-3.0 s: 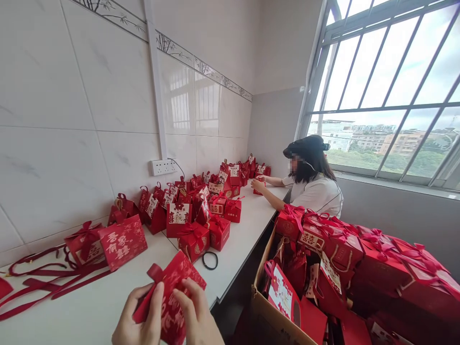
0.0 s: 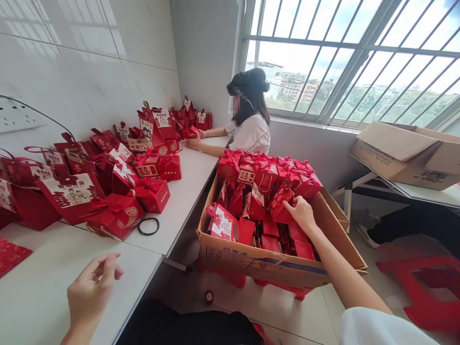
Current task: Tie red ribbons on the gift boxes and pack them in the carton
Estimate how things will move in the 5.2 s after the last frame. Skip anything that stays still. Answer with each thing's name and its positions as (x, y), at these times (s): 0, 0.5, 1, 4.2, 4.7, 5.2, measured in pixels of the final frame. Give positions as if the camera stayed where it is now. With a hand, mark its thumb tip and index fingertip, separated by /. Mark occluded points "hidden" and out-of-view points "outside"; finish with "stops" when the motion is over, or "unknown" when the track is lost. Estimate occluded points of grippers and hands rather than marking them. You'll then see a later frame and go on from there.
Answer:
red floral gift box with red loop: (282, 202) (273, 209) (283, 206) hidden hidden hidden
right hand: (284, 203)/(290, 203) (278, 216)/(277, 213) (292, 217)/(289, 212) unknown

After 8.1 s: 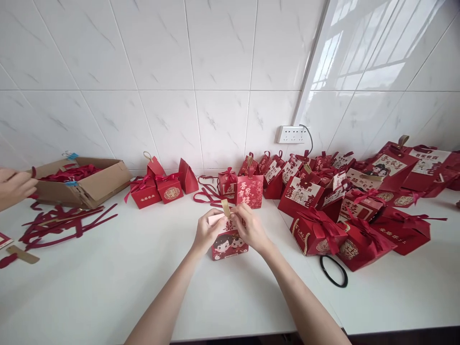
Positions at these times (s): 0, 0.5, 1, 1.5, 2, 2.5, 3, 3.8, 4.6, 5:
cartoon couple gift box with gold loop: (229, 238) (234, 239) (241, 228) (231, 217) (252, 204) (237, 207) (235, 212) (237, 211) (237, 211) (233, 209)
left hand: (225, 219)/(225, 221) (226, 227)/(232, 220) (224, 220)/(228, 213) (217, 213)/(223, 212) (218, 216)/(224, 217) (204, 210)/(220, 207) (217, 221)/(223, 211) (219, 221)/(222, 211) (219, 220)/(223, 211) (213, 217)/(221, 209)
right hand: (235, 216)/(230, 217) (226, 233)/(249, 197) (259, 204)/(253, 211) (248, 208)/(244, 206) (253, 208)/(247, 206) (250, 211)/(255, 201) (249, 212)/(255, 200) (252, 209)/(256, 199) (251, 209)/(255, 200) (250, 213)/(251, 199)

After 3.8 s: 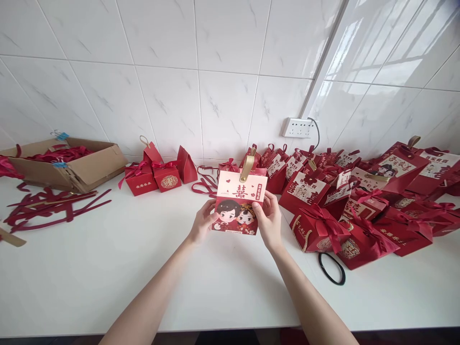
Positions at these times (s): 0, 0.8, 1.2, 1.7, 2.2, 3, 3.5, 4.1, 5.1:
cartoon couple gift box with gold loop: (239, 202) (238, 202) (234, 200) (239, 200) (240, 208) (249, 207) (235, 207) (227, 199) (231, 202)
left hand: (219, 212)/(222, 202) (219, 211)/(222, 202) (212, 207)/(220, 200) (221, 211)/(221, 205) (223, 217)/(225, 211) (229, 226)/(233, 199) (221, 215)/(222, 201) (208, 202)/(211, 192) (218, 206)/(223, 199)
right hand: (255, 201)/(259, 191) (254, 201)/(258, 192) (252, 205)/(253, 191) (258, 202)/(253, 195) (257, 203)/(251, 196) (252, 200)/(235, 203) unknown

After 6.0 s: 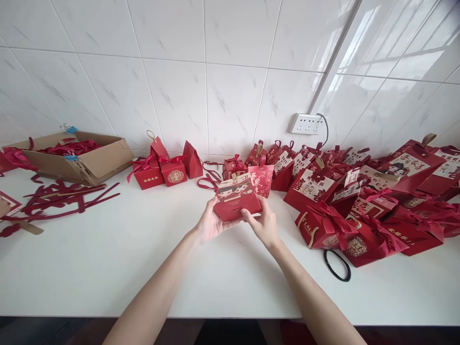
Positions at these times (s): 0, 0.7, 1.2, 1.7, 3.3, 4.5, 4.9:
cartoon couple gift box with gold loop: (236, 197) (239, 190) (223, 216) (246, 223) (239, 218) hidden hidden
right hand: (243, 210)/(250, 195) (276, 197)/(259, 189) (248, 212)/(245, 212) (272, 202)/(259, 188) (259, 205)/(250, 208) unknown

